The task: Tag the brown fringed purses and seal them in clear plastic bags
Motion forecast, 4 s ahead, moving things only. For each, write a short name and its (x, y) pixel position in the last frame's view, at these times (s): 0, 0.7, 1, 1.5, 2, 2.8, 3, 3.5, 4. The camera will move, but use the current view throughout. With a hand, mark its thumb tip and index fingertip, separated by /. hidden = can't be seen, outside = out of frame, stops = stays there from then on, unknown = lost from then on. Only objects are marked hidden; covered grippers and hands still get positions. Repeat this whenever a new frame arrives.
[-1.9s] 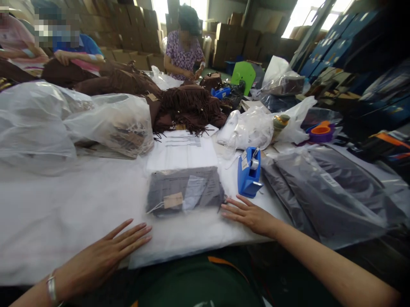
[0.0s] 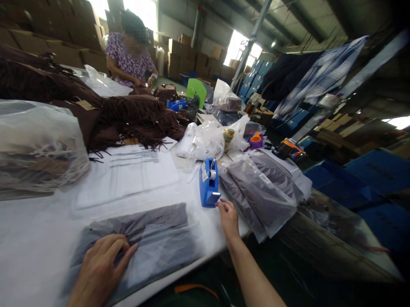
purse in clear plastic bag: (135, 247) (136, 255) (133, 255) (137, 251) (142, 253) (114, 259) (115, 260) (118, 259) (128, 272)
left hand: (136, 250)/(128, 249) (132, 249)/(126, 254) (132, 250)/(126, 254) (132, 249)/(126, 255) (131, 250)/(126, 255) (130, 275)/(139, 261) (127, 278)/(136, 264) (96, 274)/(105, 258) (73, 276)/(66, 287)
right hand: (222, 203)/(218, 205) (220, 209)/(230, 194) (157, 245)/(138, 225) (162, 239)/(168, 235) (164, 214)/(170, 207) (149, 250)/(146, 235) (148, 251)/(146, 238) (138, 260)/(132, 240) (93, 277)/(72, 254)

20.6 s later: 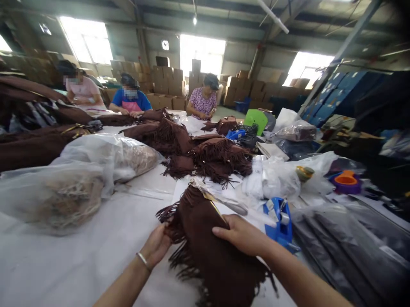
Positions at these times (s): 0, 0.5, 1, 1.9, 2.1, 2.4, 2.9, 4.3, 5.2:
brown fringed purse: (211, 247) (258, 297) (264, 285) (256, 273) (243, 240) (216, 208) (205, 265) (212, 282) (210, 272)
left hand: (176, 223)/(179, 219) (196, 254)/(190, 212) (177, 248)/(182, 244) (188, 222)/(192, 219) (175, 209)/(181, 206) (150, 198)/(160, 190) (116, 291)/(138, 268) outside (115, 291)/(104, 302)
right hand: (212, 232)/(211, 237) (244, 277)/(244, 276) (265, 282)/(264, 282) (256, 260)/(256, 264) (247, 231)/(245, 231) (240, 224)/(221, 209) outside/(203, 297) outside/(172, 301) outside/(175, 304)

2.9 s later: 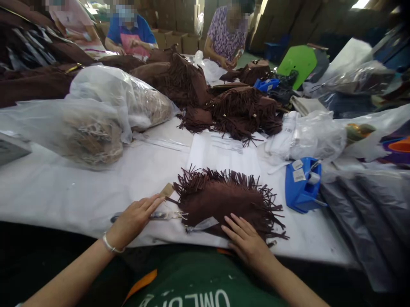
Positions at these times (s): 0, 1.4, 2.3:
brown fringed purse: (224, 205) (232, 217) (229, 210)
left hand: (148, 212)/(163, 200) (215, 252)/(214, 262) (147, 211)/(140, 217)
right hand: (236, 240)/(223, 226) (206, 243)/(195, 225) (209, 241)/(198, 227)

